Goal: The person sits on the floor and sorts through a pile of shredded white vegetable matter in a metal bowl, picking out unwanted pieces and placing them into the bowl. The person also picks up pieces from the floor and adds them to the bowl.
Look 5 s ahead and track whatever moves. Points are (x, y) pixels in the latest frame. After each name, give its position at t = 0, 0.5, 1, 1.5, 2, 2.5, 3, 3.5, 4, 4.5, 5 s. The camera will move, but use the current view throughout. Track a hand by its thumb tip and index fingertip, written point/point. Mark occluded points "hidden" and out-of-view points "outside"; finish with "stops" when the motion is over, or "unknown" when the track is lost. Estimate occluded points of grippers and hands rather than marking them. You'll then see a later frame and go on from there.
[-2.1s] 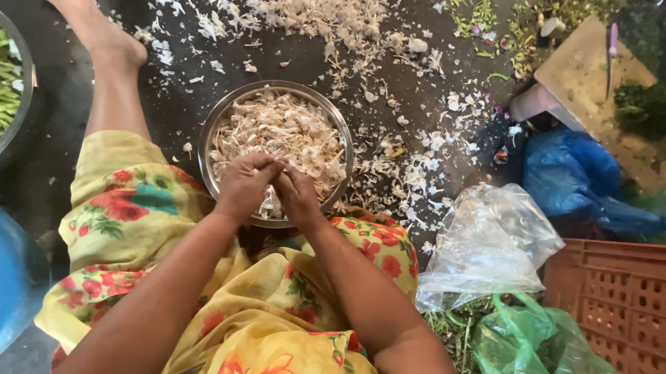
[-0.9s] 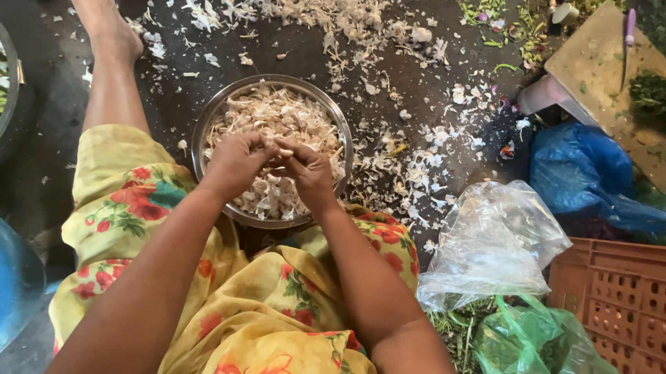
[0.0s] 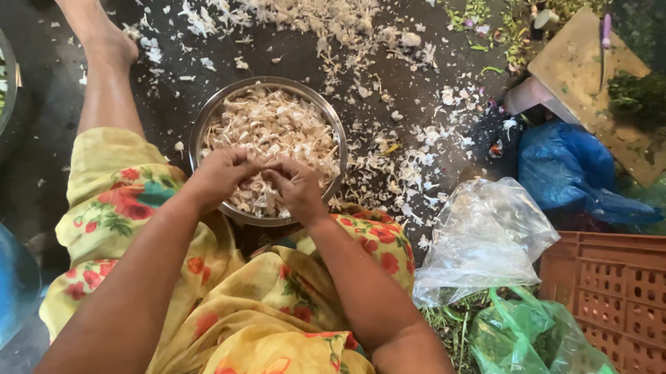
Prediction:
white papery garlic piece: hidden hidden hidden (257, 159) (252, 151) (272, 174) (236, 158) hidden hidden hidden hidden
left hand: (262, 164)/(258, 174) (325, 138)/(337, 95) (250, 179)/(255, 168) (265, 168)/(268, 167) (258, 163)/(266, 157) (272, 168)/(274, 166) (243, 159)/(246, 162) (270, 193)/(267, 184) (243, 165)/(242, 161) (260, 190)/(263, 185) (282, 174)/(282, 163)
right hand: (263, 171)/(261, 168) (294, 171)/(291, 152) (303, 152)/(293, 144) (262, 172)/(260, 166) (277, 167)/(275, 178) (271, 177)/(280, 185) (274, 173)/(279, 188) (266, 196)/(275, 191) (309, 144)/(315, 147) (298, 156)/(296, 153) (295, 165)/(294, 163)

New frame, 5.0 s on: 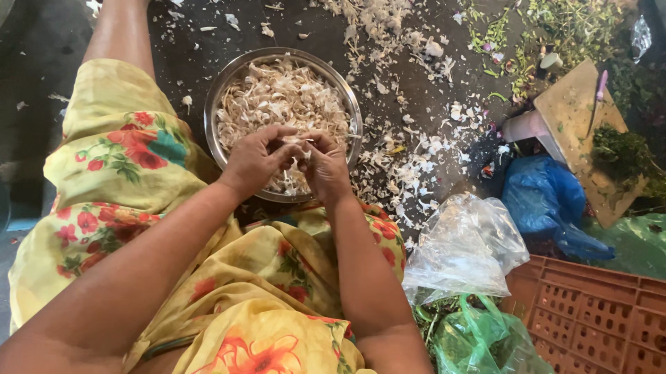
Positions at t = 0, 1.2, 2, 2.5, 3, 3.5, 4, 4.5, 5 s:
pile of garlic cloves and skins: (283, 112) (271, 119) (269, 135) (283, 130) (287, 115) (279, 128) (275, 133) (282, 134) (267, 113)
left hand: (294, 148)/(296, 136) (244, 145)/(240, 102) (275, 130)/(247, 101) (276, 133)/(273, 122) (293, 109)/(284, 104) (287, 77)/(303, 56) (250, 58)/(251, 71) (281, 68)/(278, 82) (284, 21)/(291, 22)
right hand: (307, 141)/(307, 139) (282, 87)/(275, 95) (288, 168)/(320, 115) (300, 141)/(309, 123) (301, 113)/(307, 50) (308, 122)/(308, 66) (302, 76)/(303, 77) (286, 92)/(287, 75) (303, 69)/(300, 46)

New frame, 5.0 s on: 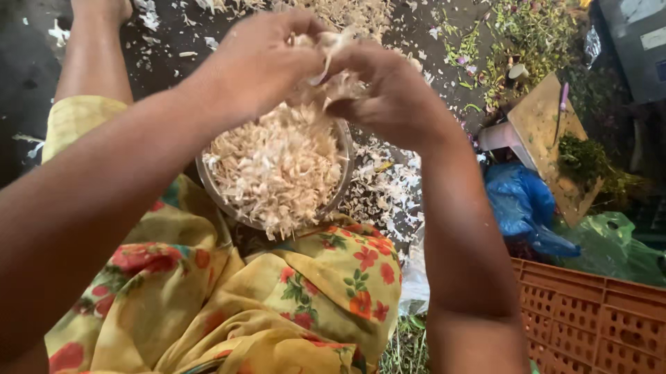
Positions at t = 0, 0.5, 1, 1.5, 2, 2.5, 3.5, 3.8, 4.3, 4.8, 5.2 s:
pile of garlic cloves and skins: (283, 156) (287, 135) (280, 133) (289, 141) (284, 155) (274, 168) (280, 152) (282, 147) (277, 151) (285, 166) (285, 166)
left hand: (310, 64)/(314, 60) (258, 201)/(257, 121) (257, 173)/(260, 98) (273, 161)/(278, 134) (304, 132)/(290, 104) (235, 224)/(239, 211) (260, 229)/(239, 159) (259, 215)/(243, 169) (263, 188)/(268, 183) (259, 160)/(276, 155) (245, 172)/(262, 171)
right hand: (326, 111)/(323, 85) (302, 220)/(319, 149) (265, 193)/(295, 128) (278, 172)/(295, 126) (314, 136)/(316, 86) (293, 258)/(294, 238) (281, 233)/(310, 190) (265, 207)/(285, 179) (261, 215)/(285, 191) (258, 178)/(244, 170) (265, 178)/(253, 187)

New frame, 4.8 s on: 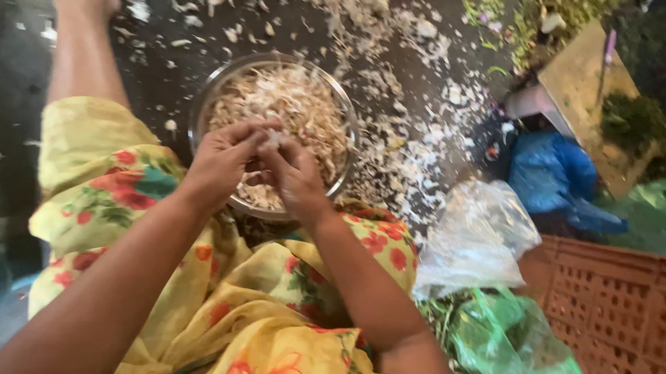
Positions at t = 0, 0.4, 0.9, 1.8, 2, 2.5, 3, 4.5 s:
left hand: (261, 131)/(278, 125) (252, 147)/(269, 145) (220, 124)/(225, 133) (283, 138)/(292, 137) (278, 139)/(284, 140) (291, 137)/(286, 136) (312, 138)/(314, 129) (285, 150)/(279, 119)
right hand: (263, 148)/(250, 144) (269, 148)/(259, 158) (382, 123)/(375, 120) (315, 160)/(321, 149) (311, 149)/(311, 143) (358, 140)/(353, 149) (306, 154)/(294, 153) (287, 138)/(294, 99)

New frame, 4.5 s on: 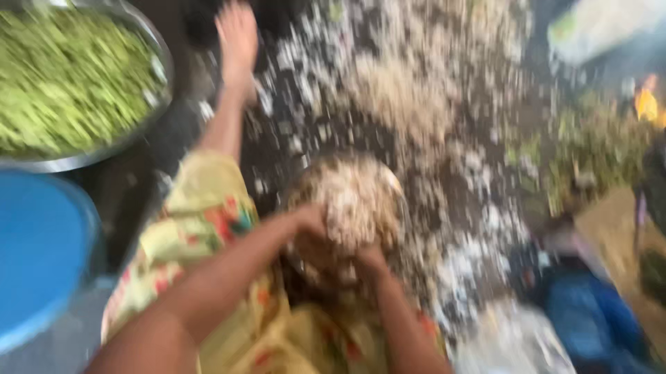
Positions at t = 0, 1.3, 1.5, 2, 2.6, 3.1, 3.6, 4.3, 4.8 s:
pile of garlic cloves and skins: (346, 210) (336, 227) (336, 228) (348, 221) (337, 235) (337, 235) (337, 235) (337, 235) (321, 219)
left hand: (330, 243)/(330, 215) (328, 253)/(305, 240) (326, 246)/(321, 254) (353, 217)/(352, 205) (326, 229)/(321, 216) (314, 215)/(320, 202) (305, 194)/(310, 183) (314, 206)/(319, 192) (328, 219)/(330, 199)
right hand: (338, 234)/(350, 204) (306, 281)/(338, 249) (321, 277)/(335, 259) (351, 236)/(367, 201) (369, 253)/(384, 238) (355, 213)/(363, 198) (352, 214)/(354, 212) (402, 183)/(404, 174) (344, 219)/(343, 207)

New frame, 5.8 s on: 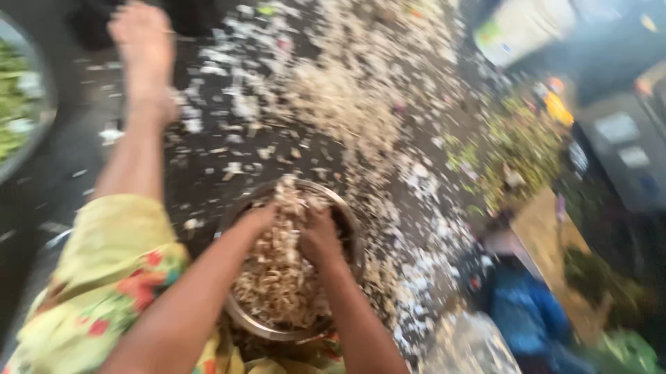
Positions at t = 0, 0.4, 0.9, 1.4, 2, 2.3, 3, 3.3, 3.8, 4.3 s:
pile of garlic cloves and skins: (283, 255) (292, 242) (284, 284) (297, 264) (289, 266) (283, 267) (293, 267) (289, 265) (286, 270) (292, 262)
left hand: (278, 213)/(278, 219) (294, 191)/(291, 197) (338, 195)/(338, 197) (274, 282)/(263, 245) (275, 206)/(263, 209) (276, 220)/(277, 231) (286, 230)/(297, 220) (270, 260)/(256, 243) (269, 232)/(274, 249) (297, 242)/(298, 236)
right hand: (294, 220)/(306, 201) (300, 217)/(300, 199) (335, 212)/(329, 188) (288, 340)/(312, 286) (346, 238)/(337, 247) (317, 225)/(319, 231) (313, 245)/(311, 222) (312, 303)/(336, 271) (331, 257)/(310, 260) (310, 254)/(309, 251)

